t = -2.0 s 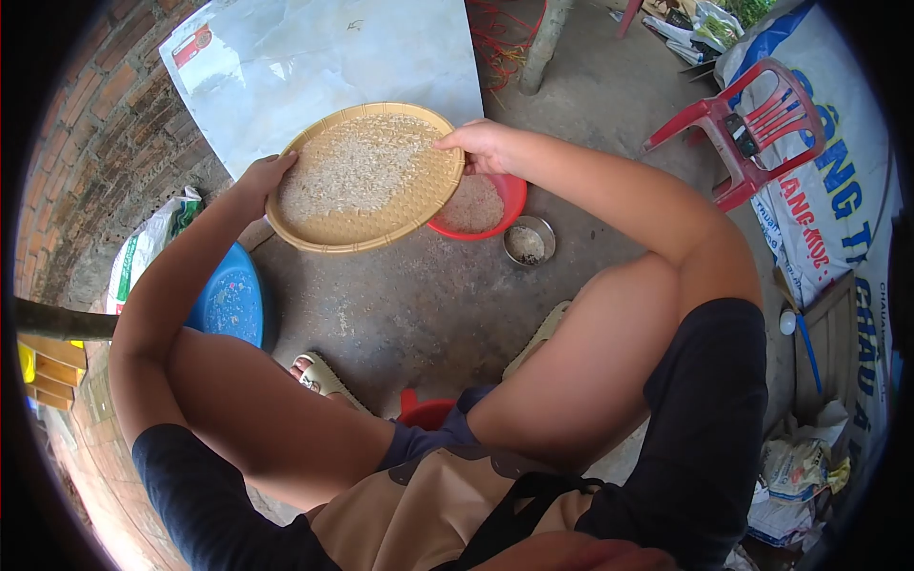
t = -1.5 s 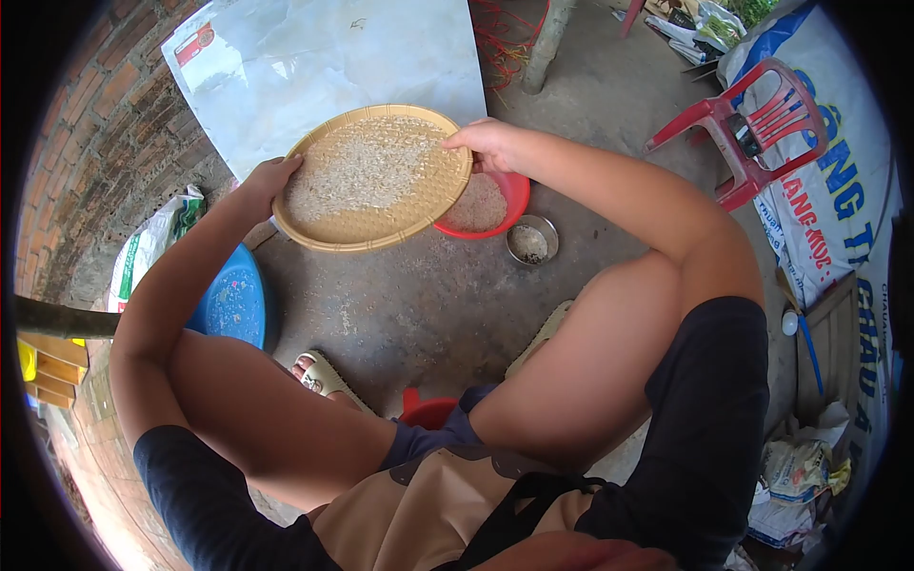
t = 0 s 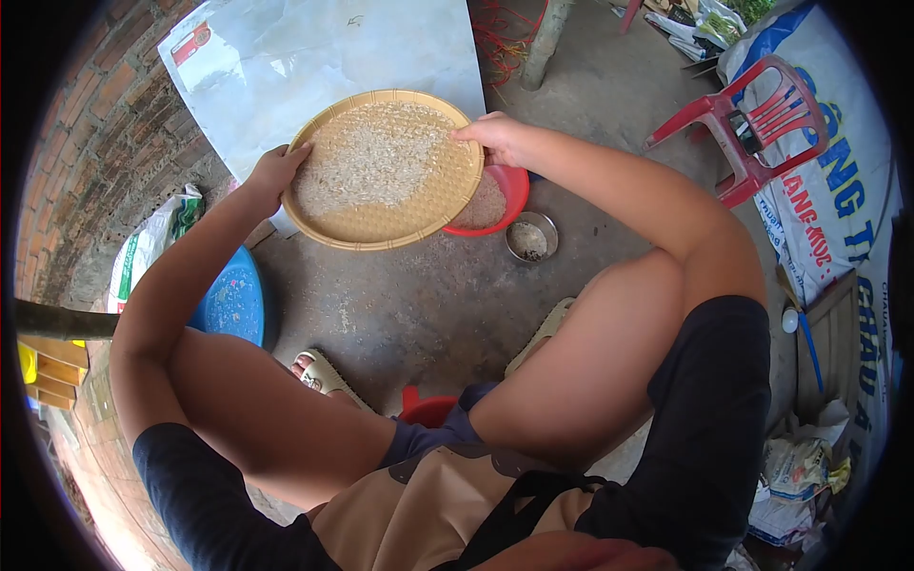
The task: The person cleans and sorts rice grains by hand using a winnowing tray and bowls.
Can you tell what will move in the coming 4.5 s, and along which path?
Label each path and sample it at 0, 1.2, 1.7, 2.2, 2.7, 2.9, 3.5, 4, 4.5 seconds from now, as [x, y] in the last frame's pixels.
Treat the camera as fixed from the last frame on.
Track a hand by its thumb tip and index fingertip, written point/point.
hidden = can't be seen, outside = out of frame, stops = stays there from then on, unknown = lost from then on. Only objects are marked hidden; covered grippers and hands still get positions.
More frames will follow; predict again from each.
round woven bamboo winnowing tray: [383, 168] [358, 177] [363, 178] [366, 172] [373, 169] [382, 167] [360, 172] stops
right hand: [446, 136]/[450, 136] [432, 146]/[437, 146] [435, 145]/[436, 149] [439, 132]/[440, 139] [442, 129]/[443, 135] [445, 126]/[446, 134] [436, 134]/[438, 143] stops

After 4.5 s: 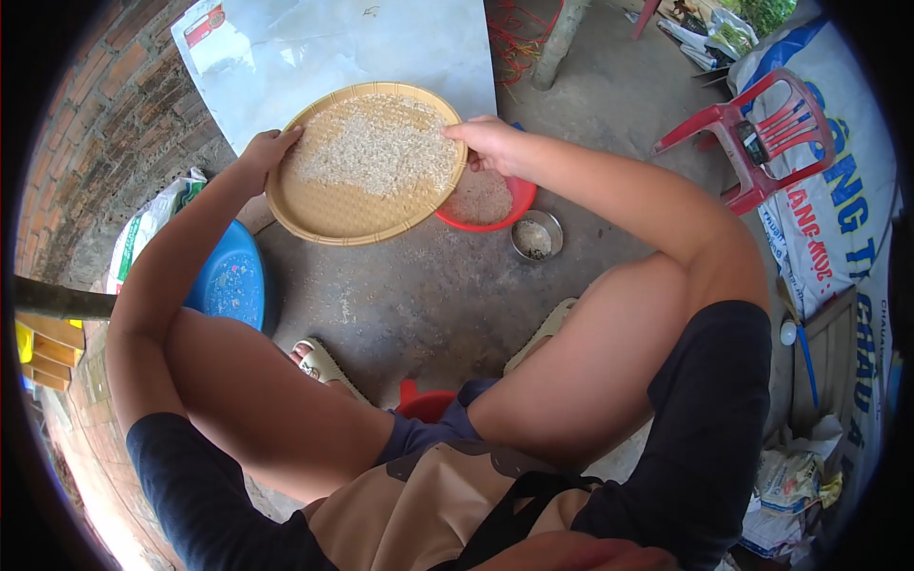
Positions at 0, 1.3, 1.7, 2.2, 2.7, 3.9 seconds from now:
round woven bamboo winnowing tray: [366, 163] [389, 161] [397, 161] [393, 162] [394, 163] [364, 234]
left hand: [305, 128]/[306, 144] [315, 129]/[315, 144] [322, 129]/[322, 144] [321, 132]/[321, 145] [320, 131]/[319, 145] [307, 222]/[298, 231]
right hand: [445, 132]/[446, 140] [460, 126]/[459, 134] [464, 125]/[464, 132] [464, 127]/[464, 137] [461, 130]/[463, 137] [417, 199]/[428, 200]

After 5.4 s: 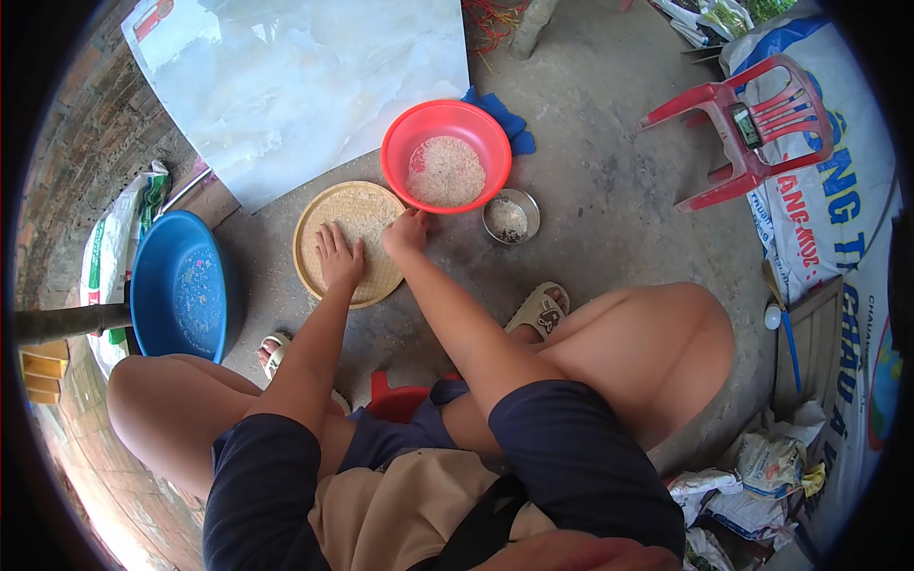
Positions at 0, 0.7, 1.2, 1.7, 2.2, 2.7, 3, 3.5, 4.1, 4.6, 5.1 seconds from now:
left hand: [358, 241]/[332, 223] [367, 238]/[365, 237] [324, 217]/[324, 230] [344, 189]/[339, 211] [325, 164]/[325, 191] [369, 174]/[367, 191] [382, 180]/[374, 186] [360, 163]/[366, 169] [354, 249]/[342, 233] [383, 259]/[377, 245] [368, 242]/[366, 240]
right hand: [395, 225]/[415, 212] [391, 221]/[406, 205] [370, 220]/[372, 222] [368, 201]/[347, 223] [377, 191]/[346, 215] [378, 182]/[355, 198] [383, 177]/[370, 177] [407, 166]/[403, 177] [503, 194]/[502, 202] [455, 177]/[464, 170] [377, 216]/[379, 213]

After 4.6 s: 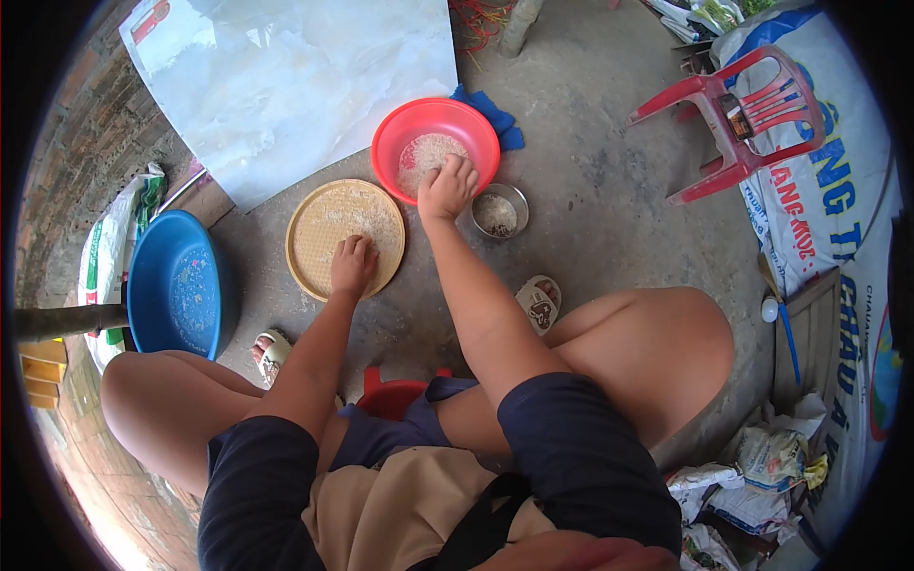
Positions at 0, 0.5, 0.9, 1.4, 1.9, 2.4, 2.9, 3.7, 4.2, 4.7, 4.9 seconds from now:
left hand: [374, 254]/[368, 240] [359, 238]/[357, 237] [384, 209]/[384, 209] [358, 210]/[353, 208] [385, 259]/[383, 245] [374, 236]/[374, 234] [327, 192]/[324, 208] [359, 175]/[361, 188] [376, 193]/[373, 203] [383, 184]/[377, 190] [355, 171]/[351, 171]
right hand: [442, 170]/[452, 163] [367, 212]/[370, 208] [383, 198]/[370, 201] [387, 185]/[384, 196] [503, 174]/[505, 183] [458, 172]/[471, 169] [374, 191]/[368, 201] [390, 183]/[363, 200] [385, 185]/[359, 197] [384, 181]/[373, 187] [386, 176]/[381, 188]

